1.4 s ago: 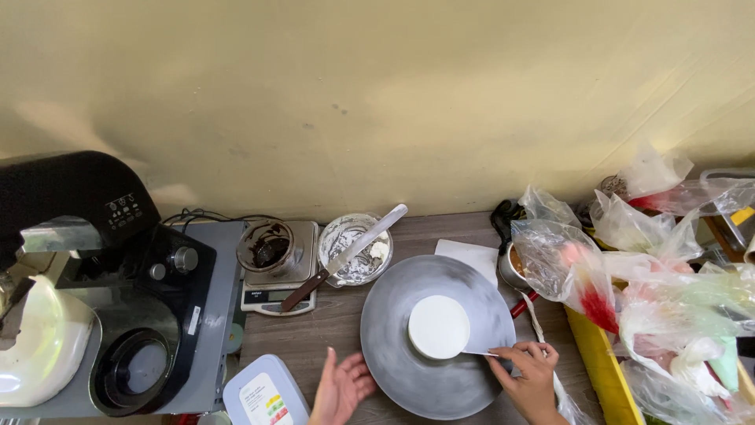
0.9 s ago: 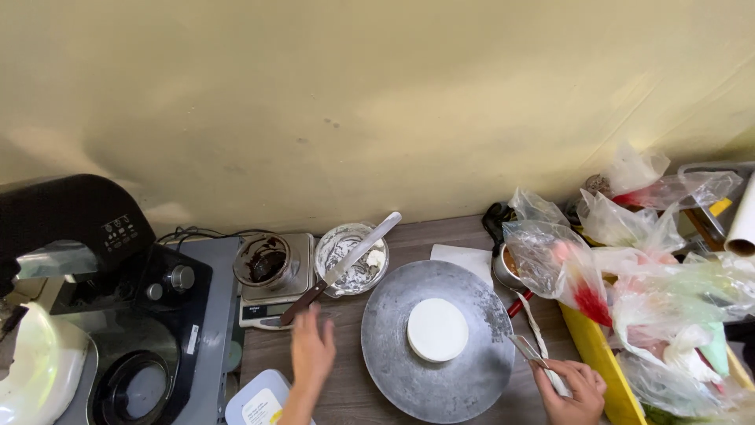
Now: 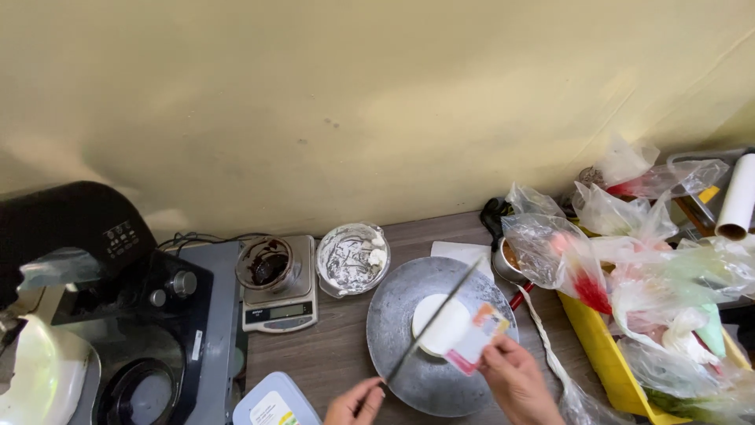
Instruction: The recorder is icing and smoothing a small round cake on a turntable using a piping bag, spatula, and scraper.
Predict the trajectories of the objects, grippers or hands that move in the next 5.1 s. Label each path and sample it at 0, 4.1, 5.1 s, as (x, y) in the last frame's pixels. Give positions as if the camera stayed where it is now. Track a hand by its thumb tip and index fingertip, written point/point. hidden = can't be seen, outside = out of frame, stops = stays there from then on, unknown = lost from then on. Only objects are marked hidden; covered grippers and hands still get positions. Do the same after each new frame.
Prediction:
pink and white plastic card scraper: (477, 338) (392, 292) (344, 277)
right hand: (492, 350)/(483, 344) (411, 301)/(403, 302) (354, 296)/(357, 298)

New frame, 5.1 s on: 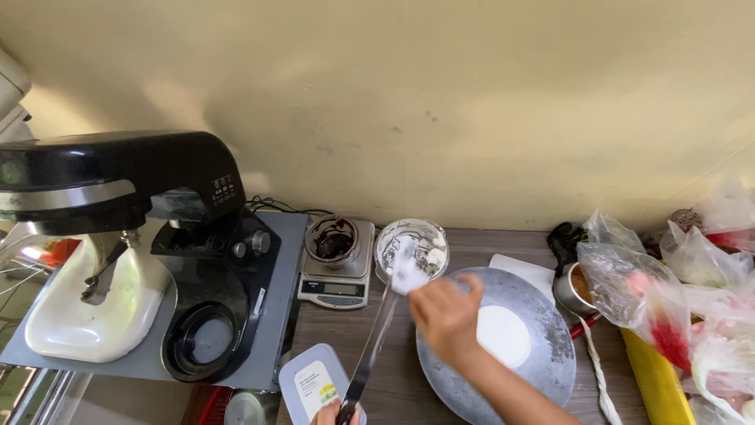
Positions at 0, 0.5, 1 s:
pink and white plastic card scraper: (408, 274) (415, 273) (400, 303)
right hand: (414, 294)/(417, 297) (417, 279)/(413, 281) (404, 310)/(404, 315)

